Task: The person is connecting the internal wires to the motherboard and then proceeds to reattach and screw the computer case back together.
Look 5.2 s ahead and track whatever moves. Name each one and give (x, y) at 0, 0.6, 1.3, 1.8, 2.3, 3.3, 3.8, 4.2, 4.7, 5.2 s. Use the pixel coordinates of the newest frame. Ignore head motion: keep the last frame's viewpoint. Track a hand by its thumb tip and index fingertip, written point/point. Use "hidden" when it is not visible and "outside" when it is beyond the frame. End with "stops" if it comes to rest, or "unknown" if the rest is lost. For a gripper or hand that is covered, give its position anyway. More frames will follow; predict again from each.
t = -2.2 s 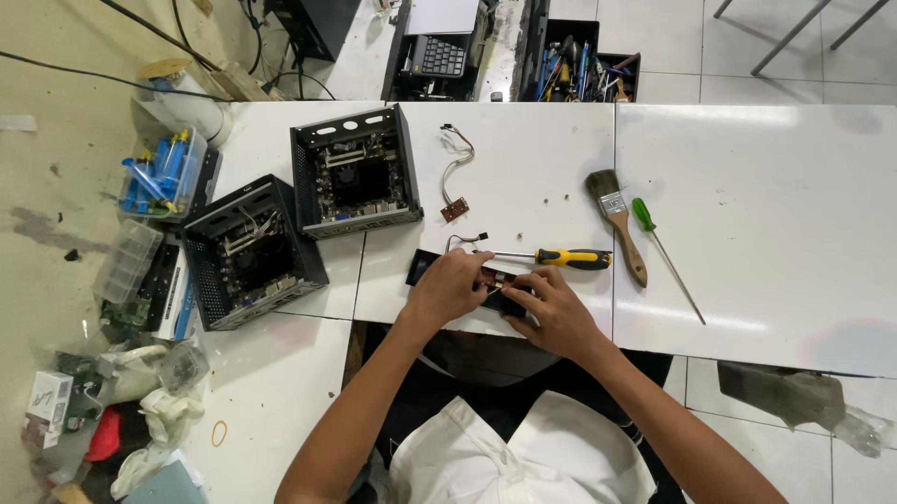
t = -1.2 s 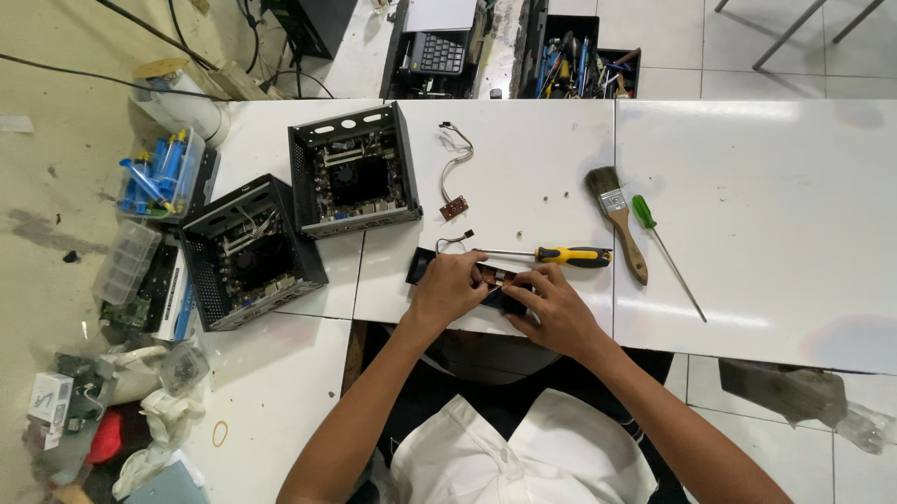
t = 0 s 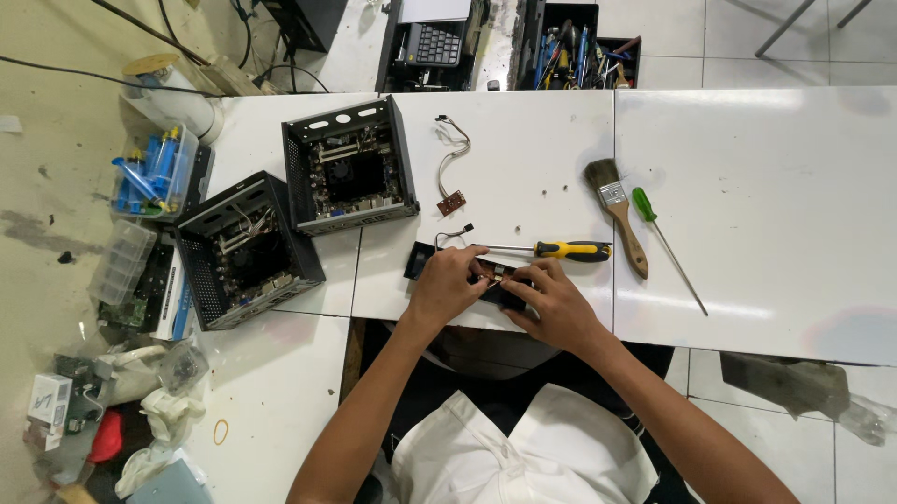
left hand: (483, 279)/(487, 252) (482, 281)/(487, 255) (480, 283)/(490, 254) (483, 279)/(490, 257) (484, 281)/(490, 260) (480, 278)/(485, 258) (483, 279)/(493, 260) (482, 272)/(497, 254) (509, 239)/(523, 214) (485, 285)/(483, 280)

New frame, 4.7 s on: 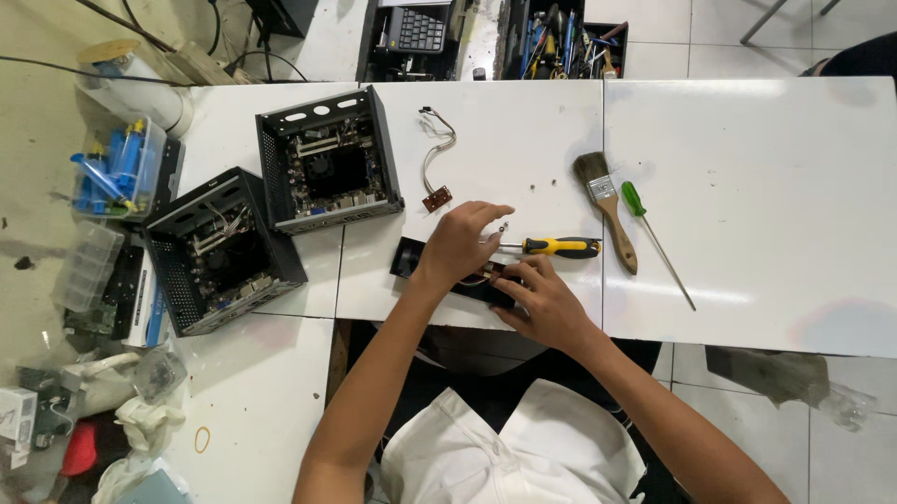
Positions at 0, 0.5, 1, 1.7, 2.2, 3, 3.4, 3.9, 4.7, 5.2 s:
small USB circuit board with cable: (488, 269) (483, 269) (486, 268) (460, 246) (452, 261) (450, 258) (433, 247) (417, 268) (377, 220) (345, 300)
black plastic front panel: (461, 274) (460, 275) (455, 274) (464, 275) (449, 276) (400, 280) stops
left hand: (497, 235)/(511, 210) (473, 283)/(471, 278) (478, 288)/(473, 285) (447, 251)/(444, 265) (438, 271)/(438, 280) (448, 281)/(437, 284) (418, 275)/(416, 273) (386, 288)/(395, 278) (302, 290)/(302, 275) (293, 327)/(247, 332)
right hand: (495, 306)/(492, 282) (497, 305)/(494, 280) (494, 306)/(493, 277) (496, 302)/(499, 280) (495, 303)/(499, 281) (475, 276)/(471, 265) (470, 245)/(458, 247) (462, 264)/(458, 262) (430, 167)/(447, 160) (377, 282)/(443, 257)

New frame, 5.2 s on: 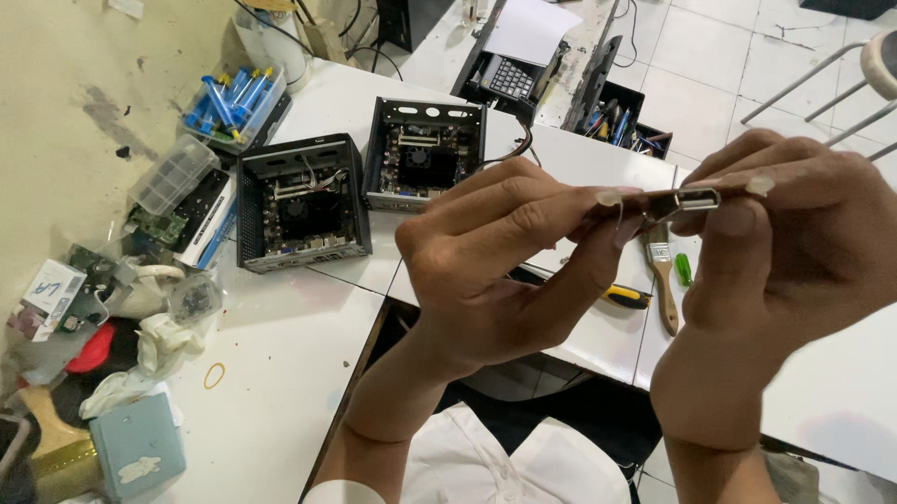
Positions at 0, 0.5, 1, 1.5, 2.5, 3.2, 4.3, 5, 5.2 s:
small USB circuit board with cable: (684, 202) (643, 195) (647, 276) (644, 285) (625, 274) (623, 279) (584, 222) (547, 224) (549, 231)
green-handled screwdriver: (684, 272) hidden hidden hidden hidden hidden hidden (694, 322) (735, 297)
left hand: (628, 213)/(615, 199) (617, 241)/(632, 200) (605, 285)/(608, 284) (596, 302)/(611, 302) (590, 295)/(576, 280) (593, 299)/(573, 302) (572, 254)/(573, 223) (543, 246)/(547, 211) (544, 255)/(550, 219)
right hand: (733, 189)/(738, 201) (694, 206)/(691, 244) (697, 281)/(675, 282) (681, 290)/(663, 288) (663, 276)/(673, 268) (636, 274)/(657, 249) (597, 222)/(604, 215) (692, 306)/(696, 320) (725, 279)/(730, 282)

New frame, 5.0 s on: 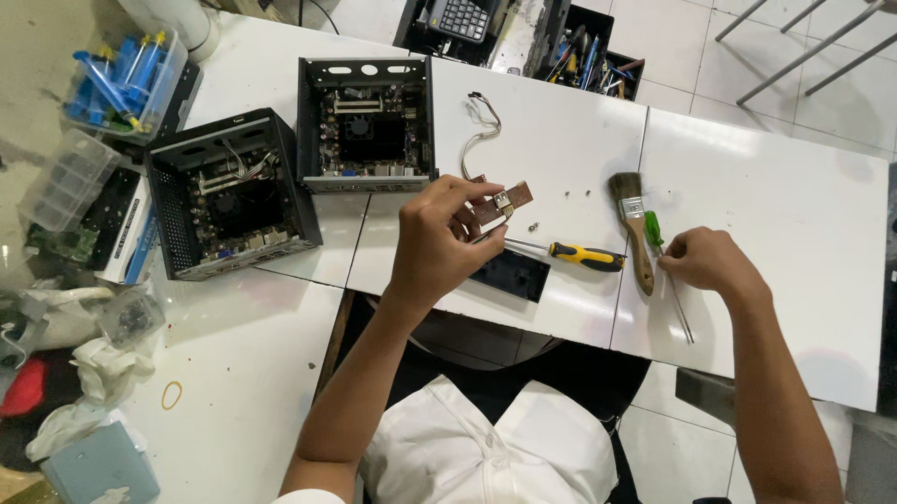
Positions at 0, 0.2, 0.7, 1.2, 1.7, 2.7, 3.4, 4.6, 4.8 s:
small USB circuit board with cable: (502, 203) (504, 214) (505, 278) (507, 307) (510, 311) (557, 360) (493, 280) (567, 349) (566, 344)
green-handled screwdriver: (669, 273) (709, 245) (712, 367) (646, 415) (636, 421) hidden (688, 401) (682, 386) (679, 387)
left hand: (501, 228)/(501, 189) (501, 241)/(503, 202) (510, 299)/(499, 264) (511, 328)/(491, 297) (513, 324)/(500, 309) (510, 401)/(526, 400) (490, 311)/(485, 273) (533, 371)/(573, 339) (528, 365)/(570, 329)
right hand: (666, 261)/(670, 274) (699, 231)/(704, 233) (760, 459)/(702, 385) (711, 475)/(658, 442) (699, 467)/(638, 441) (606, 303)/(609, 343) (721, 393)/(671, 395) (595, 345)/(616, 325) (594, 343)/(614, 325)

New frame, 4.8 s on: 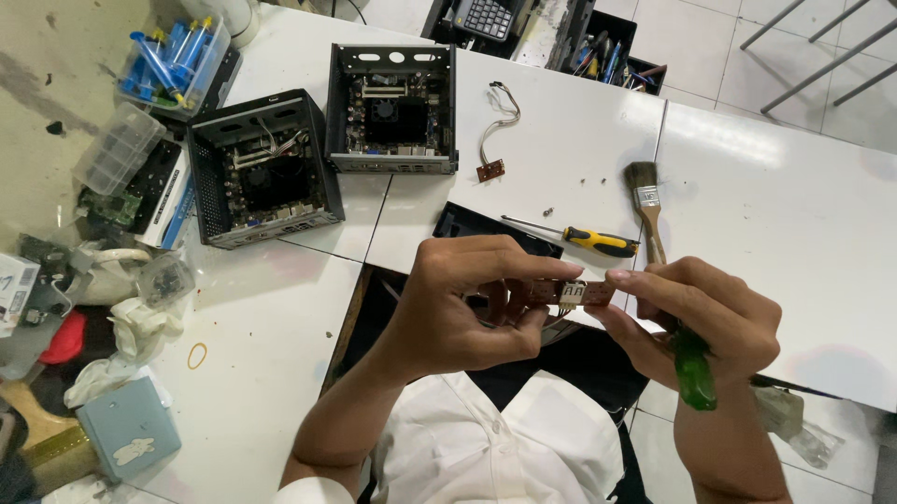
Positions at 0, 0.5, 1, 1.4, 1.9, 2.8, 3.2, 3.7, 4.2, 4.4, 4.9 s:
small USB circuit board with cable: (573, 293) (555, 256) (533, 252) (544, 264) (548, 269) (514, 239) (518, 244) (517, 238) (514, 219) (506, 216) (503, 220)
green-handled screwdriver: (681, 336) (650, 310) (606, 286) (625, 296) (631, 308) (657, 371) (628, 364) (627, 354) (596, 344) (620, 327) (626, 302)
left hand: (536, 309)/(576, 268) (538, 272)/(539, 237) (516, 259)/(524, 230) (530, 277)/(534, 251) (543, 299)/(545, 250) (508, 255)/(511, 209) (516, 265)/(515, 229) (514, 261)/(513, 227) (506, 246)/(504, 213) (497, 243)/(492, 212) (497, 236)/(503, 201)
right hand: (600, 298)/(620, 278) (575, 277)/(595, 250) (557, 266)/(560, 244) (567, 276)/(574, 250) (586, 275)/(583, 269) (715, 459)/(669, 395) (657, 396)/(633, 374) (657, 384)/(632, 369) (621, 378)/(598, 358) (655, 359)/(620, 335) (616, 331)/(611, 310)

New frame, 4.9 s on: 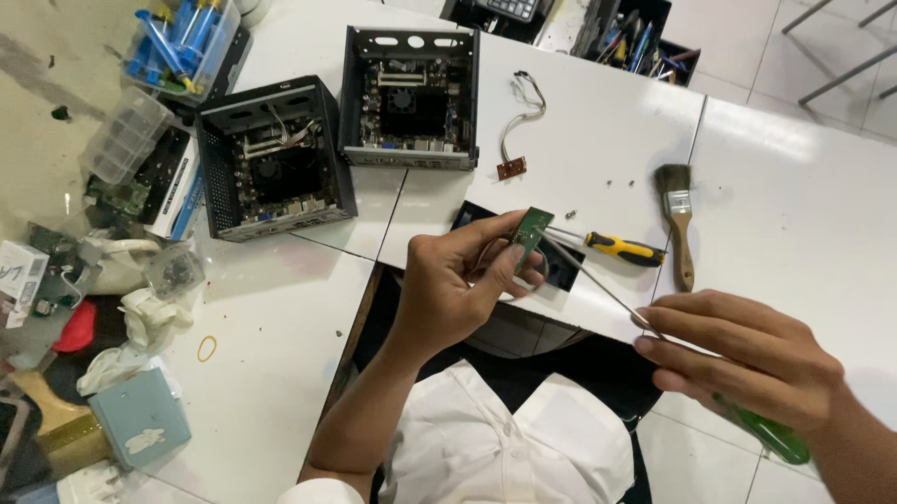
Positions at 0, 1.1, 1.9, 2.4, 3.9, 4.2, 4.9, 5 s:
small USB circuit board with cable: (528, 238) (524, 248) (604, 355) (595, 345) (537, 240) (515, 245) stops
green-handled screwdriver: (662, 340) (712, 246) (701, 243) stops
left hand: (521, 256)/(529, 216) (513, 262)/(534, 249) (595, 378)/(597, 355) (595, 372)/(599, 357) (465, 357)/(450, 348) (460, 243)/(435, 237) (499, 246)/(504, 234) (496, 258)/(501, 238)
right hand: (647, 368)/(642, 343) (731, 260)/(704, 246) (620, 360)/(623, 332) (606, 343)/(609, 340) (546, 255)/(548, 236) (525, 257)/(524, 244) stops

